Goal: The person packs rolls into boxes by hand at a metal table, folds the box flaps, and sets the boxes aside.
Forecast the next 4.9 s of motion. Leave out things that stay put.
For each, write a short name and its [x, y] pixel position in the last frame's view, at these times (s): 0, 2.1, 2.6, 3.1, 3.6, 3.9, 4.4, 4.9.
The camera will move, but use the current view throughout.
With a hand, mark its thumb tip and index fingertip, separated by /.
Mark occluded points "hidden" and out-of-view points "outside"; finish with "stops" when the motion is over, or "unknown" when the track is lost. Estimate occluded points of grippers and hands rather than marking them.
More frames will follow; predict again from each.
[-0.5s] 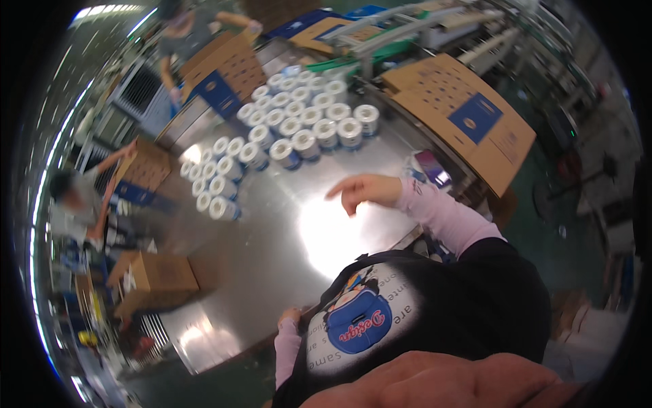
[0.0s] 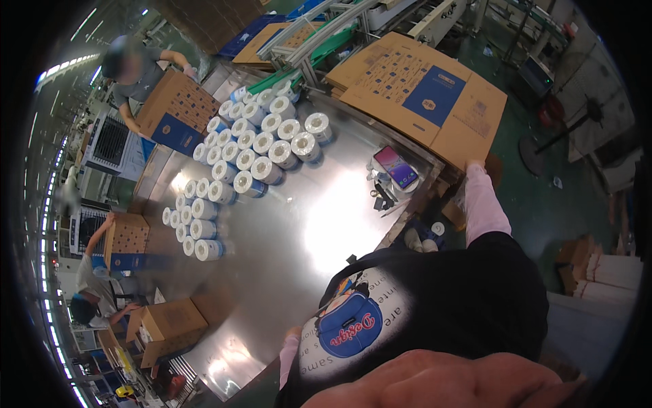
brown cardboard box with blue label: [423, 94] [245, 206] [227, 344] [221, 328] [231, 332] [213, 333] [228, 321] [228, 297]
left hand: [305, 330]/[304, 330] [257, 306]/[256, 304] [161, 302]/[160, 307] [171, 307]/[167, 334] [166, 334]/[146, 338] outside/[188, 377] outside/[221, 393] [185, 333]/[158, 323]
right hand: [467, 153]/[477, 156] [350, 221]/[340, 216] [277, 295]/[243, 275] [263, 232]/[227, 226] [279, 271]/[250, 273] [263, 251]/[244, 247] [257, 249]/[239, 247] [245, 222]/[227, 218]

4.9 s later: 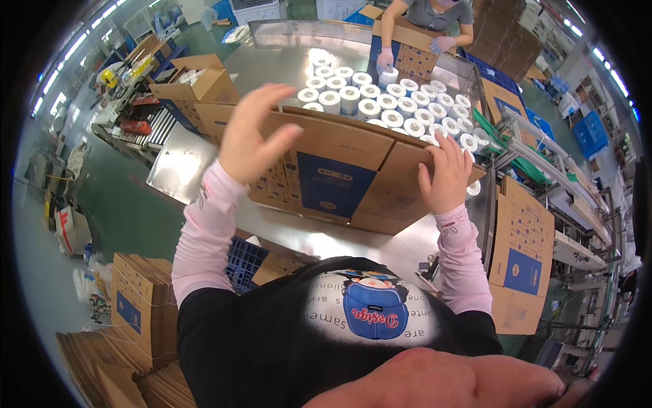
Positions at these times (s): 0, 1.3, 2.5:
brown cardboard box with blue label: [341, 171] [364, 183] [312, 170]
left hand: [286, 131]/[285, 90] [321, 192]/[317, 172] [363, 186]/[354, 179]
right hand: [422, 167]/[425, 149] [408, 165]/[403, 156] [431, 200]/[421, 196]

